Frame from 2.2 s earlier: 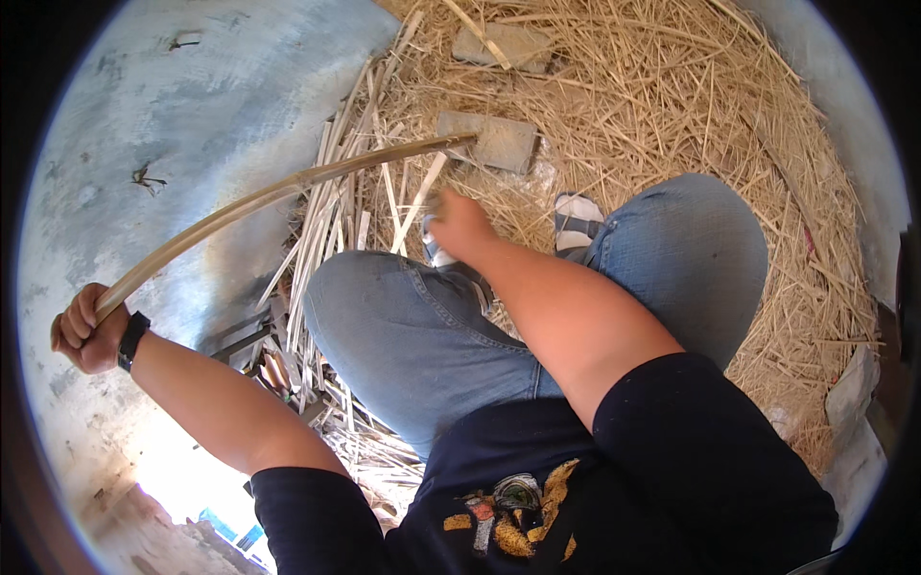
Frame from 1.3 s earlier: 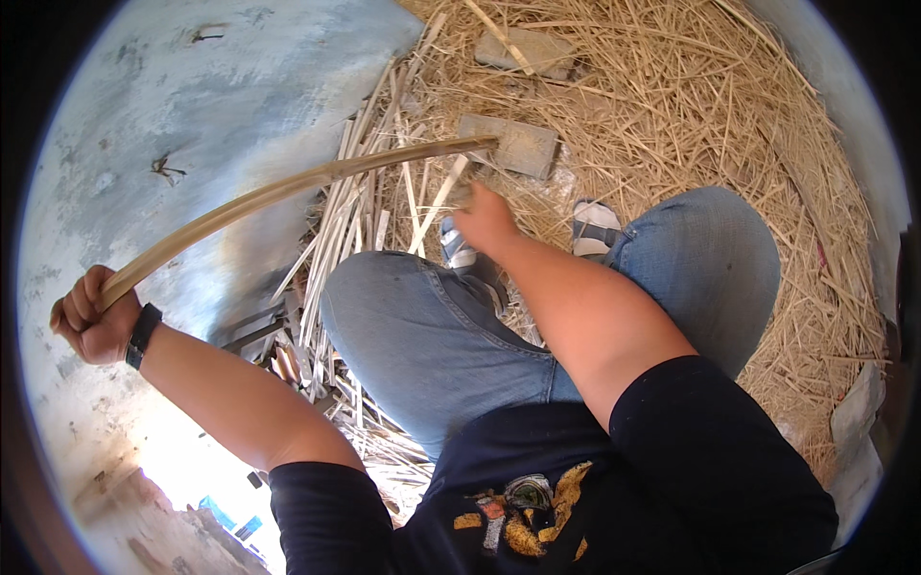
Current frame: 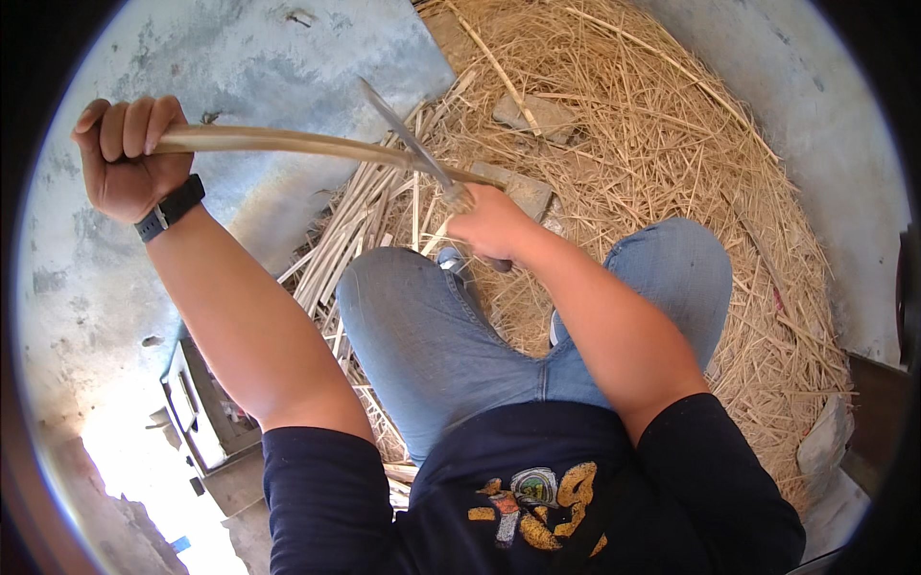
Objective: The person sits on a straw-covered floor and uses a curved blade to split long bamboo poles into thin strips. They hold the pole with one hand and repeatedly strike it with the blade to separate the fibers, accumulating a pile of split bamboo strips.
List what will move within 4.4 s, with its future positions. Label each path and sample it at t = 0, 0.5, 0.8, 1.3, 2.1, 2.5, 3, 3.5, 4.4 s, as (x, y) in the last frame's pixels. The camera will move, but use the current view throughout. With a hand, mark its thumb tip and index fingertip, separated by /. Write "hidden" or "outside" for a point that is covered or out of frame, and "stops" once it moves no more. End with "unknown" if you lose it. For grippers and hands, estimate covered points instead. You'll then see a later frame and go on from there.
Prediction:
long bamboo strip: (324, 145) (317, 140) (324, 141) (330, 138) (336, 129) (337, 130) (329, 135) (326, 155) (324, 129)
curved machete with wooden handle: (422, 152) (402, 149) (435, 155) (409, 147) (429, 149) (444, 160) (474, 185) (438, 177) (354, 147)
left hand: (81, 125)/(85, 141) (79, 112)/(82, 131) (84, 116)/(85, 133) (86, 109)/(92, 113) (107, 86)/(116, 60) (115, 97)/(113, 73) (114, 104)/(108, 86) (103, 147)/(100, 123) (91, 99)/(107, 79)
right hand: (456, 230)/(455, 206) (443, 225)/(441, 195) (450, 223)/(454, 203) (438, 221)/(444, 204) (436, 224)/(440, 207) (444, 225)/(451, 213) (454, 226)/(459, 215) (437, 236)/(441, 224) (405, 224)/(405, 198)

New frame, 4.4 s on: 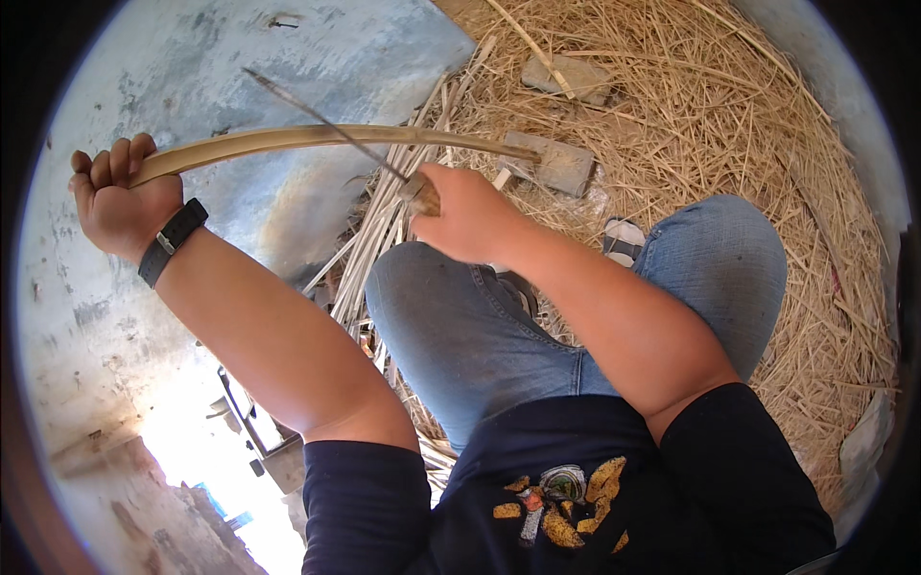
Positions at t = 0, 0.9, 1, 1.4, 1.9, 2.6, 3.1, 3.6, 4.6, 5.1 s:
long bamboo strip: (324, 135) (327, 162) (328, 163) (332, 174) (336, 167) (332, 171) (323, 178) (334, 170) (334, 166) (339, 164)
curved machete with wooden handle: (360, 147) (411, 130) (374, 153) (416, 163) (393, 153) (415, 151) (374, 160) (476, 167) (442, 189) (443, 180)
left hand: (80, 178)/(88, 157) (69, 228)/(70, 245) (69, 235)/(70, 255) (83, 248)/(82, 262) (77, 242)/(76, 257) (85, 242)/(82, 258) (87, 254)/(81, 266) (104, 234)/(99, 233) (108, 225)/(103, 206) (105, 228)/(101, 207)
right hand: (425, 220)/(424, 191) (443, 214)/(449, 200) (427, 226)/(429, 202) (449, 228)/(452, 210) (452, 223)/(454, 201) (443, 227)/(448, 210) (445, 230)/(446, 209) (476, 220)/(479, 205) (454, 231)/(456, 209) (453, 222)/(456, 203)

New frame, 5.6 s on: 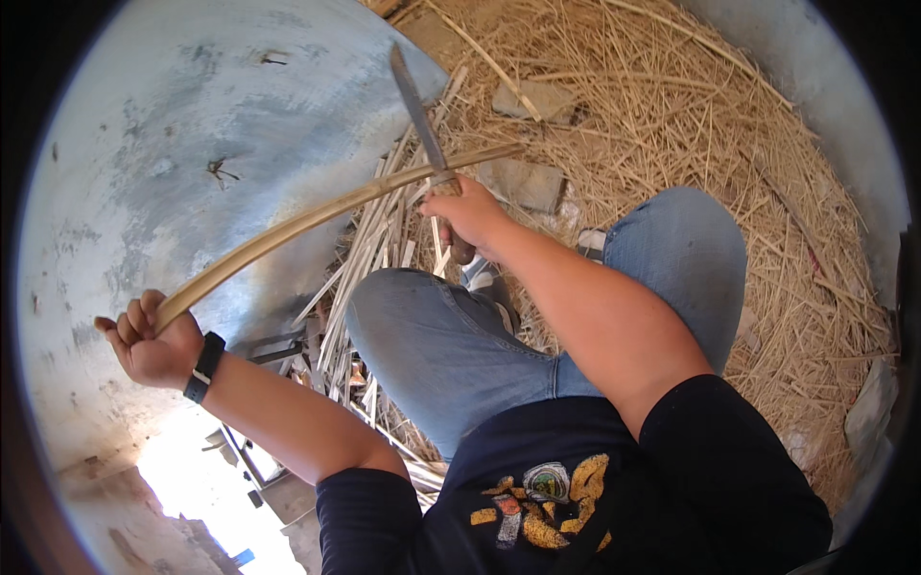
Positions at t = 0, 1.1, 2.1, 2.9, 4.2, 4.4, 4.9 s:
long bamboo strip: (328, 210) (417, 7) (300, 159) (339, 175) (328, 161) (339, 173) (349, 184)
curved machete with wooden handle: (429, 141) outside (296, 148) (335, 210) (351, 103) (353, 149) (464, 20)
left hand: (107, 330)/(102, 316) (354, 232)/(296, 194) (281, 346)/(285, 355) (306, 385)/(318, 401) (303, 384)/(306, 402) stops
right hand: (425, 208)/(430, 199) (403, 39)/(411, 23) (409, 123)/(400, 107) (438, 150)/(429, 136) (475, 106)/(463, 89) (473, 123)/(456, 109) (504, 72)/(492, 55)

